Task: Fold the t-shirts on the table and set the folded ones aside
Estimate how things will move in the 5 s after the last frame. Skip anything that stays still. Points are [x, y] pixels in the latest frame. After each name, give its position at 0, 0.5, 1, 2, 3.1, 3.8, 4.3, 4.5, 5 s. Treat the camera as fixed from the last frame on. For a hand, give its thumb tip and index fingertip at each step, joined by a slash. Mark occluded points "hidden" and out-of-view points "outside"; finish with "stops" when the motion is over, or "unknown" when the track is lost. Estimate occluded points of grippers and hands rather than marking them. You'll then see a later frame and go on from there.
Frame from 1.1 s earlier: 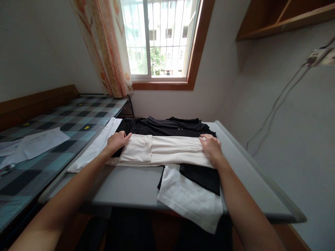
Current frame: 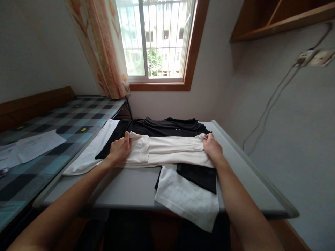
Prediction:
cream white t-shirt: [165, 151] [164, 150] [159, 139] [160, 141] stops
left hand: [131, 139]/[127, 135] [131, 140]/[127, 138] [126, 130]/[121, 127] [144, 142]/[143, 139] [143, 141]/[143, 138] [146, 142]/[140, 142] [143, 141]/[142, 142] [145, 140]/[143, 142] [147, 146]/[142, 135]
right hand: [205, 138]/[206, 137] [203, 136]/[204, 135] [197, 127]/[198, 125] [190, 138]/[194, 131] [189, 138]/[191, 136] [194, 137]/[198, 138] stops

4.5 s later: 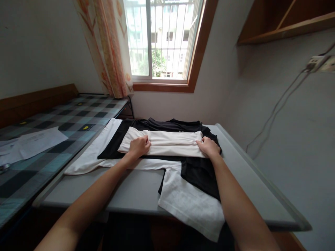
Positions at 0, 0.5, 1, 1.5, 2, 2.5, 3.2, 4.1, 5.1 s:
cream white t-shirt: [165, 143] [165, 144] [165, 144] [166, 143] [165, 143] [165, 143] [154, 144] stops
left hand: [149, 142]/[147, 143] [151, 147]/[145, 136] [151, 147]/[146, 136] [150, 138]/[146, 132] [152, 135]/[151, 135] [155, 143]/[152, 134] [153, 143]/[151, 135] [161, 153]/[167, 151] [160, 136]/[155, 137]
right hand: [197, 141]/[201, 142] [198, 142]/[201, 142] [198, 141]/[200, 140] [198, 141]/[200, 140] [198, 141]/[200, 140] [199, 140]/[200, 141] [163, 135]/[163, 133] [175, 142]/[174, 138] [166, 150]/[166, 139]

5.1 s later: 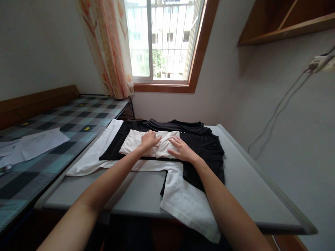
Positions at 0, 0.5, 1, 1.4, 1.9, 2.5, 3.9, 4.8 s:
left hand: [161, 137]/[156, 138] [162, 130]/[161, 128] [163, 128]/[161, 126] [169, 133]/[168, 131] [160, 134]/[159, 127] [168, 156]/[170, 148] [152, 140]/[151, 139] [155, 146]/[155, 142]
right hand: [167, 151]/[168, 140] [165, 154]/[168, 139] [166, 153]/[166, 139] [166, 154]/[165, 139] [166, 155]/[165, 142] [171, 151]/[168, 140] [167, 154]/[166, 144] [168, 159]/[164, 144]

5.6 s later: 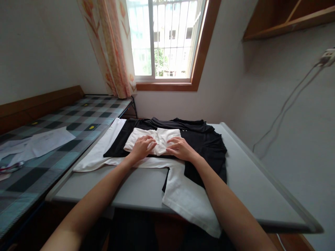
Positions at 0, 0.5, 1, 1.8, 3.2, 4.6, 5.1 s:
cream white t-shirt: [155, 141] [155, 141] [160, 140] [170, 141] stops
left hand: [155, 144]/[156, 143] [135, 141]/[130, 143] [149, 128]/[148, 126] [169, 152]/[169, 139] [169, 157]/[171, 142] [168, 142]/[160, 130] [164, 140]/[163, 133]
right hand: [166, 150]/[166, 151] [169, 145]/[167, 141] [169, 143]/[169, 141] [179, 140]/[176, 138] [173, 142]/[172, 137] [179, 139]/[182, 136] [180, 135]/[180, 137]

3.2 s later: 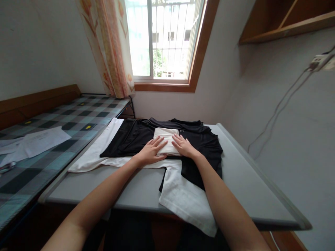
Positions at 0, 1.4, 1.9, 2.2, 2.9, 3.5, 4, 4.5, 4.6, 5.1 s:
left hand: [166, 157]/[168, 142] [165, 142]/[157, 130] [161, 140]/[161, 133] unknown
right hand: [171, 142]/[170, 137] [177, 139]/[180, 136] [178, 135]/[177, 137] [181, 134]/[180, 135] [181, 138]/[182, 141] [179, 143]/[179, 141] [166, 142]/[170, 135] [170, 141]/[174, 135] [173, 141]/[176, 136] [177, 141]/[180, 142]

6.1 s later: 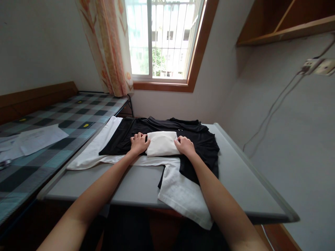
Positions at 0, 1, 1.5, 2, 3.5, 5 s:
cream white t-shirt: [162, 143] [162, 143] [162, 143] [161, 143] [161, 138] [178, 150]
left hand: [149, 139]/[147, 137] [150, 135]/[150, 131] [149, 135]/[150, 135] [158, 146]/[160, 139] [149, 142]/[155, 136] [169, 161]/[172, 159]
right hand: [175, 140]/[177, 142] [175, 141]/[177, 142] [170, 141]/[170, 139] [162, 150]/[160, 139] [169, 143]/[162, 138] [181, 141]/[185, 139]

